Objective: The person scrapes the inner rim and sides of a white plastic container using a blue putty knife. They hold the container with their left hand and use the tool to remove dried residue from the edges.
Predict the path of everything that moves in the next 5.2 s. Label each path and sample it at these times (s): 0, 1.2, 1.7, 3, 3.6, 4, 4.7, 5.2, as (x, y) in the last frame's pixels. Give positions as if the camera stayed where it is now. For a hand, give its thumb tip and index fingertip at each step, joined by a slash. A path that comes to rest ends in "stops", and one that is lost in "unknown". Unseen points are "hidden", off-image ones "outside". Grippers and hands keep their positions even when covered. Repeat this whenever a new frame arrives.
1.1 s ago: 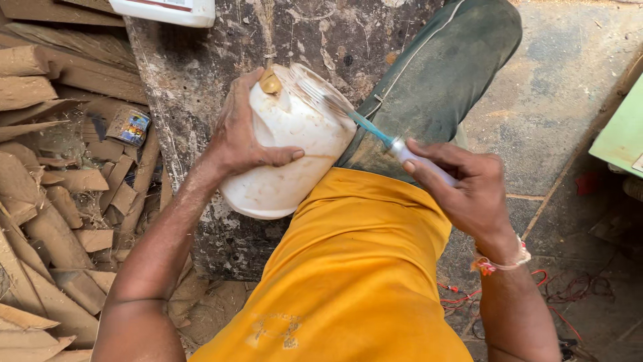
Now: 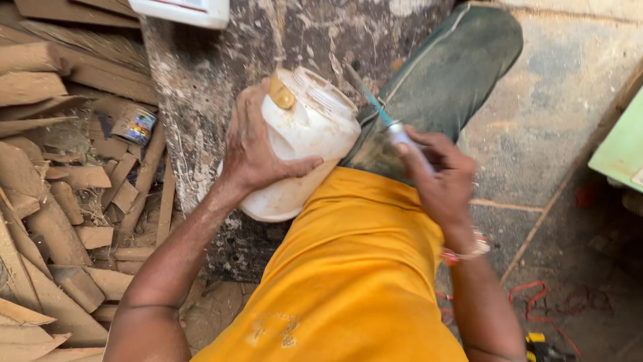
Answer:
white plastic container with gold handle: (297, 144) (298, 169) (298, 164) (309, 168) (331, 146) (335, 156) (310, 197) (320, 216)
blue putty knife with pale handle: (388, 121) (336, 55) (284, 133) (382, 189) (480, 121) (475, 127) (428, 158) (419, 144)
left hand: (317, 166)/(261, 83) (309, 111)/(304, 94) (284, 102)/(290, 107) (337, 50)/(351, 64) (369, 55)/(335, 43) (376, 56)/(330, 48) (336, 88)/(294, 116) (318, 138)/(316, 155)
right hand: (396, 147)/(399, 130) (325, 137)/(333, 98) (313, 173)/(331, 141) (365, 200)/(369, 179) (391, 184)/(424, 179) (406, 176)/(437, 156) (405, 181)/(431, 168) (385, 183)/(397, 174)

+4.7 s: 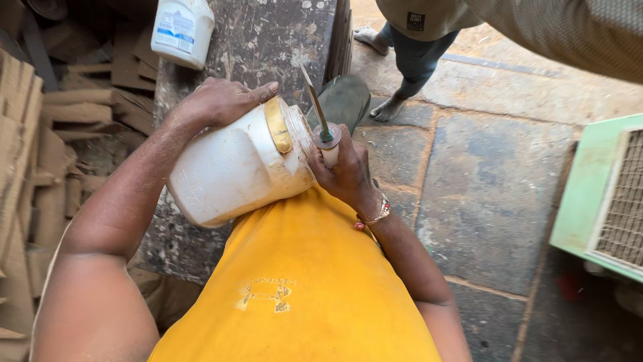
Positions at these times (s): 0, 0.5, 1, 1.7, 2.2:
white plastic container with gold handle: (244, 163) (261, 207) (267, 239) (280, 228) (277, 212)
blue putty knife with pale handle: (323, 128) (329, 133) (294, 164) (307, 138) (323, 137)
left hand: (273, 89)/(251, 119) (269, 142)/(273, 169) (266, 178)/(276, 205) (265, 192)/(270, 215) (297, 208)/(262, 195)
right hand: (311, 148)/(324, 133) (308, 168)/(317, 159) (298, 188)/(292, 174) (307, 191)/(312, 176) (321, 168)/(328, 162)

